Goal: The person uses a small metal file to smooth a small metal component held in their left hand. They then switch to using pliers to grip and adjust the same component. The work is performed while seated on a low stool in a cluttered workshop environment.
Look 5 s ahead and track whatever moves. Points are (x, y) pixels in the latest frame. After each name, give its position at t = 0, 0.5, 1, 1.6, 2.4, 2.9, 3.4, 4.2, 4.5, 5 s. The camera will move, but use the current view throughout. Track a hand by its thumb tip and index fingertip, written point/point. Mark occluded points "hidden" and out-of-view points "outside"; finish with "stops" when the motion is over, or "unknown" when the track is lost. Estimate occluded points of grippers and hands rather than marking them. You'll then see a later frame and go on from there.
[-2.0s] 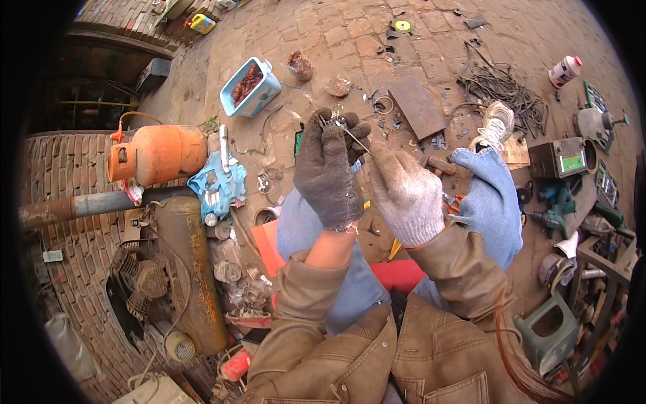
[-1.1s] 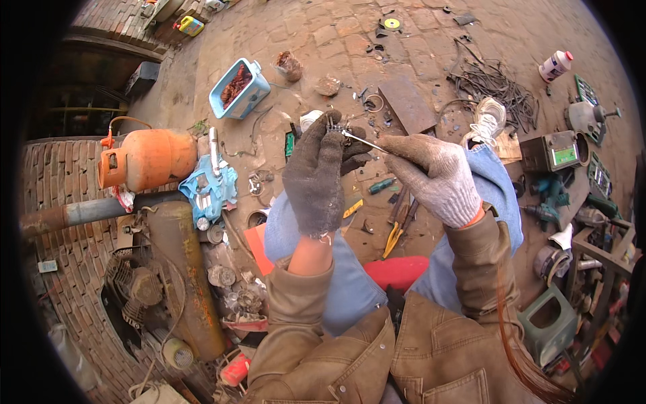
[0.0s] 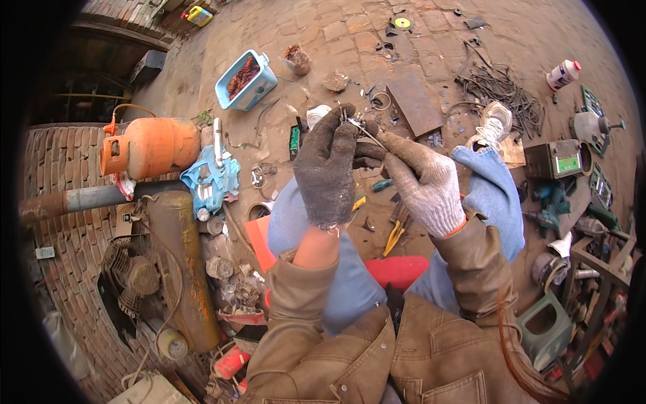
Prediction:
green-handled screwdriver-like tool: (385, 148) (384, 149) (383, 148) (382, 151) (384, 154) (389, 149) (393, 151) (387, 156) (379, 156) (369, 149)
left hand: (345, 127)/(347, 111) (338, 122)/(339, 107) (337, 125)/(338, 108) (342, 126)/(342, 114) (350, 129)/(349, 116) (341, 124)/(349, 105) (334, 124)/(344, 105) (333, 124)/(335, 104) (334, 123)/(338, 106) (335, 117)/(336, 100)
right hand: (389, 157)/(384, 135) (393, 160)/(389, 139) (389, 160)/(388, 139) (386, 162)/(384, 144) (386, 165)/(386, 149) (392, 158)/(389, 139) (398, 159)/(394, 149) (394, 169)/(396, 154) (385, 170)/(388, 156) (371, 162)/(373, 151)

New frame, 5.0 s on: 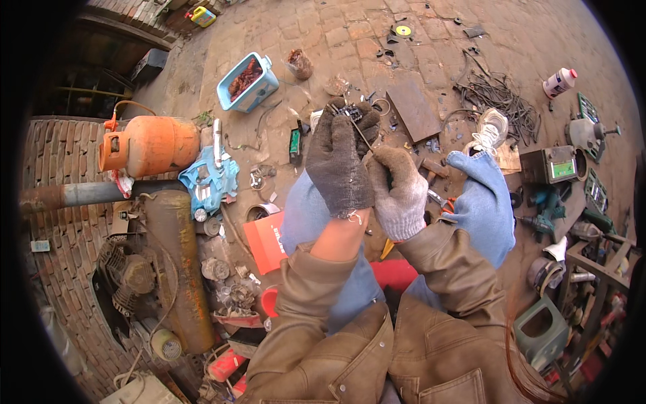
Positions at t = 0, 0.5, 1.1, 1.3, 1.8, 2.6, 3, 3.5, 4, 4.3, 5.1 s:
small black and metal switch component: (349, 112) (350, 104) (352, 110) (356, 109) (352, 112) (351, 112) (356, 116) (359, 118) (368, 119) (362, 121) (358, 123)
green-handled screwdriver-like tool: (371, 150) (377, 137) (383, 139) (383, 144) (384, 142) (386, 140) (390, 149) (386, 149) (406, 134) (413, 141) (400, 147)
left hand: (340, 118)/(341, 103) (345, 110)/(344, 96) (345, 114)/(347, 102) (347, 115)/(357, 105) (342, 117)/(350, 106) (347, 115)/(346, 103) (353, 121)/(349, 109) (353, 124)/(356, 112) (362, 124)/(361, 105) (355, 127)/(352, 111) (358, 129)/(353, 117)
right hand: (374, 163)/(376, 152) (382, 149)/(382, 138) (388, 152)/(389, 139) (387, 150)/(383, 142) (389, 154)/(389, 142) (392, 152)/(394, 142) (395, 155)/(391, 152) (390, 156)/(390, 148) (409, 148)/(409, 137) (422, 157)/(426, 145) (408, 163)/(410, 152)

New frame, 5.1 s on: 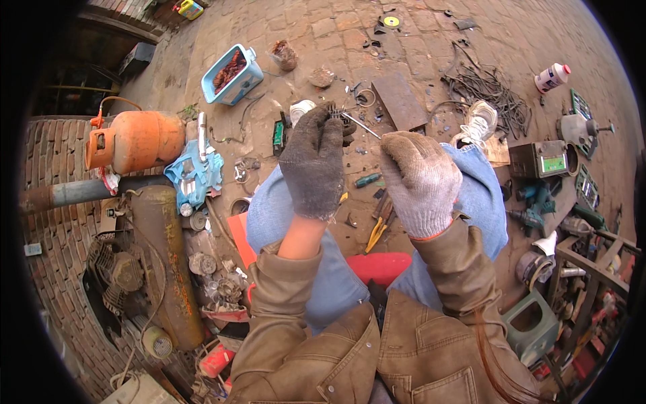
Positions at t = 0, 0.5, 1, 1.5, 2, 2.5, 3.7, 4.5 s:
small black and metal switch component: (336, 114) (335, 114) (346, 116) (332, 115) (334, 112) (341, 114) (340, 115) (354, 125)
green-handled screwdriver-like tool: (380, 138) (372, 135) (405, 116) (377, 132) (369, 133) (359, 123) (365, 141) (377, 138)
left hand: (336, 120)/(332, 108) (333, 119)/(331, 109) (336, 117)/(336, 103) (326, 117)/(326, 108) (326, 117)/(329, 109) (343, 122)/(339, 112) (333, 122)/(334, 107) (336, 127)/(352, 112)
right hand: (388, 155)/(389, 144) (379, 154)/(382, 144) (408, 127)/(408, 115) (388, 150)/(387, 136) (380, 154)/(378, 138) (366, 144)/(367, 125) (370, 156)/(375, 140) (379, 154)/(375, 134)

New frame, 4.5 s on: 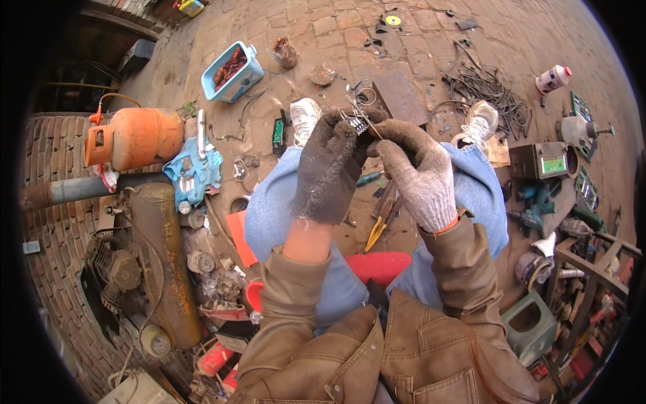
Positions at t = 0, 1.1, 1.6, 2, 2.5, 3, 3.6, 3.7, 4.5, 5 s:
small black and metal switch component: (356, 123) (324, 111) (324, 112) (321, 111) (323, 115) (320, 114) (317, 114) (318, 115) (309, 120) (301, 136)
green-handled screwdriver-like tool: (380, 136) (357, 150) (355, 151) (356, 151) (352, 150) (346, 148) (351, 144) (349, 145) (346, 152) (340, 161)
left hand: (339, 125)/(355, 110) (303, 120)/(327, 98) (304, 122)/(324, 99) (305, 123)/(321, 101) (318, 126)/(323, 110) (311, 127)/(322, 116) (295, 123)/(319, 106) (297, 120)/(324, 101) (281, 121)/(321, 112) (262, 123)/(317, 133)
right hand: (381, 153)/(377, 133) (366, 166)/(362, 153) (365, 167)/(361, 154) (363, 165)/(361, 149) (357, 165)/(355, 153) (354, 166)/(348, 155) (358, 161)/(358, 146) (358, 164)/(356, 149) (353, 170)/(351, 153) (349, 177)/(344, 162)

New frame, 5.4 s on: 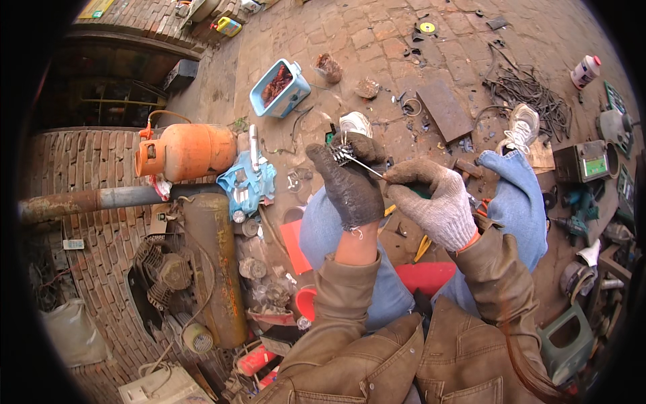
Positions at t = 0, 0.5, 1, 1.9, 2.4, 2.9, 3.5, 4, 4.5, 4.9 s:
small black and metal switch component: (342, 153) (341, 152) (346, 150) (350, 143) (351, 143) (343, 146) (344, 145) (354, 146) (362, 150) (348, 147)
green-handled screwdriver-like tool: (384, 177) (378, 179) (377, 176) (379, 170) (383, 177) (379, 176) (381, 175) (392, 174) (398, 179) (376, 177)
left hand: (301, 147)/(350, 141) (303, 150)/(355, 147) (315, 144)/(356, 147) (317, 137)/(354, 140) (326, 140)/(362, 138) (308, 141)/(349, 136) (313, 142)/(349, 140) (326, 136)/(352, 130) (338, 127)/(365, 146) (321, 133)/(355, 147)
right hand: (393, 192)/(388, 178) (389, 195)/(384, 181) (387, 188)/(383, 175) (384, 188)/(385, 174) (393, 179)/(380, 176) (390, 190)/(384, 179) (389, 189)/(386, 178) (401, 184)/(397, 174) (405, 184)/(397, 181) (386, 193)/(383, 180)

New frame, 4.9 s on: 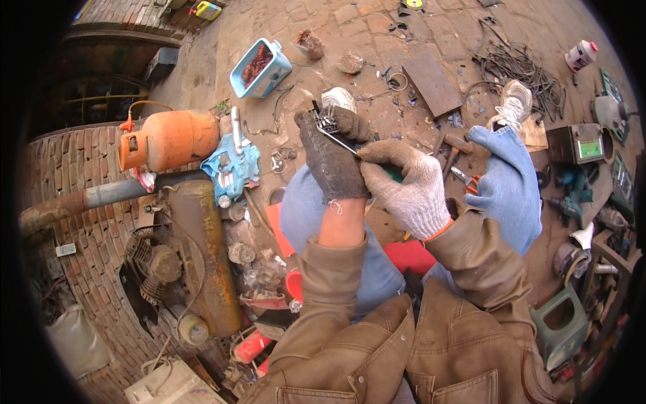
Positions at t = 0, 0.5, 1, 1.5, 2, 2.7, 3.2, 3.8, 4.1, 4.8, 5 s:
left hand: (297, 110)/(334, 122) (294, 113)/(334, 125) (300, 110)/(338, 118) (298, 112)/(335, 121) (294, 112)/(333, 120) (284, 120)/(332, 109) (271, 118)/(331, 114) (287, 116)/(330, 124) (287, 116)/(330, 125) (280, 117)/(334, 120) (285, 116)/(337, 116)

